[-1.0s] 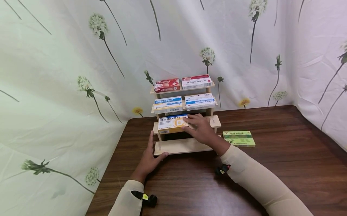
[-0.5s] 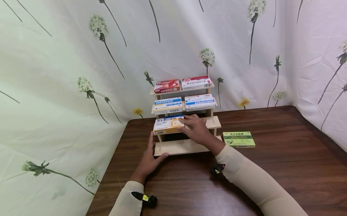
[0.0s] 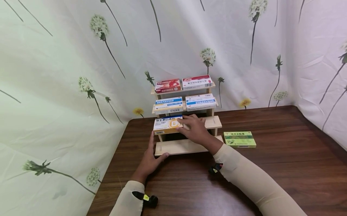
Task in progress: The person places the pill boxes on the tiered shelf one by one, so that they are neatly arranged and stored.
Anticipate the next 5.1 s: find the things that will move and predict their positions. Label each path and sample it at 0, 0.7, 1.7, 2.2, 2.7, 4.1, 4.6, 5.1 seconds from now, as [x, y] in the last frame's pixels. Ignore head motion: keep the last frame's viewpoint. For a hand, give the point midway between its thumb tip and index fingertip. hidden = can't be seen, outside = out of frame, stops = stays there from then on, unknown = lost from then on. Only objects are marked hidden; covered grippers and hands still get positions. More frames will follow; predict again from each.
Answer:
right hand: [169, 124] [169, 123] [188, 128] [202, 126] [216, 124] [237, 130] [238, 137] [237, 139]

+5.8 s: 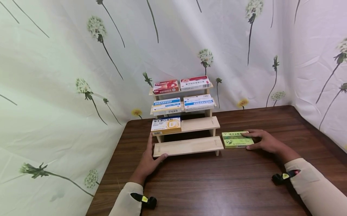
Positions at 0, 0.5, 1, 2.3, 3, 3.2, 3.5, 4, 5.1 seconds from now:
green pill box: [237, 140] [237, 140] [237, 138] [244, 124] [243, 117] [242, 116] [238, 116] [231, 119] [211, 120]
right hand: [236, 141] [237, 141] [237, 139] [243, 125] [243, 118] [242, 117] [239, 116] [232, 119] [212, 120]

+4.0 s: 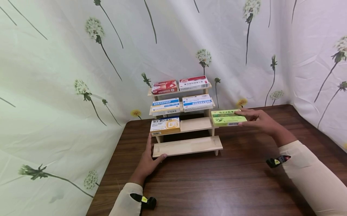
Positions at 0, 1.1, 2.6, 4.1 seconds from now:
green pill box: [229, 118] [210, 120] [203, 122] [202, 122]
right hand: [230, 119] [211, 120] [204, 122] [205, 122]

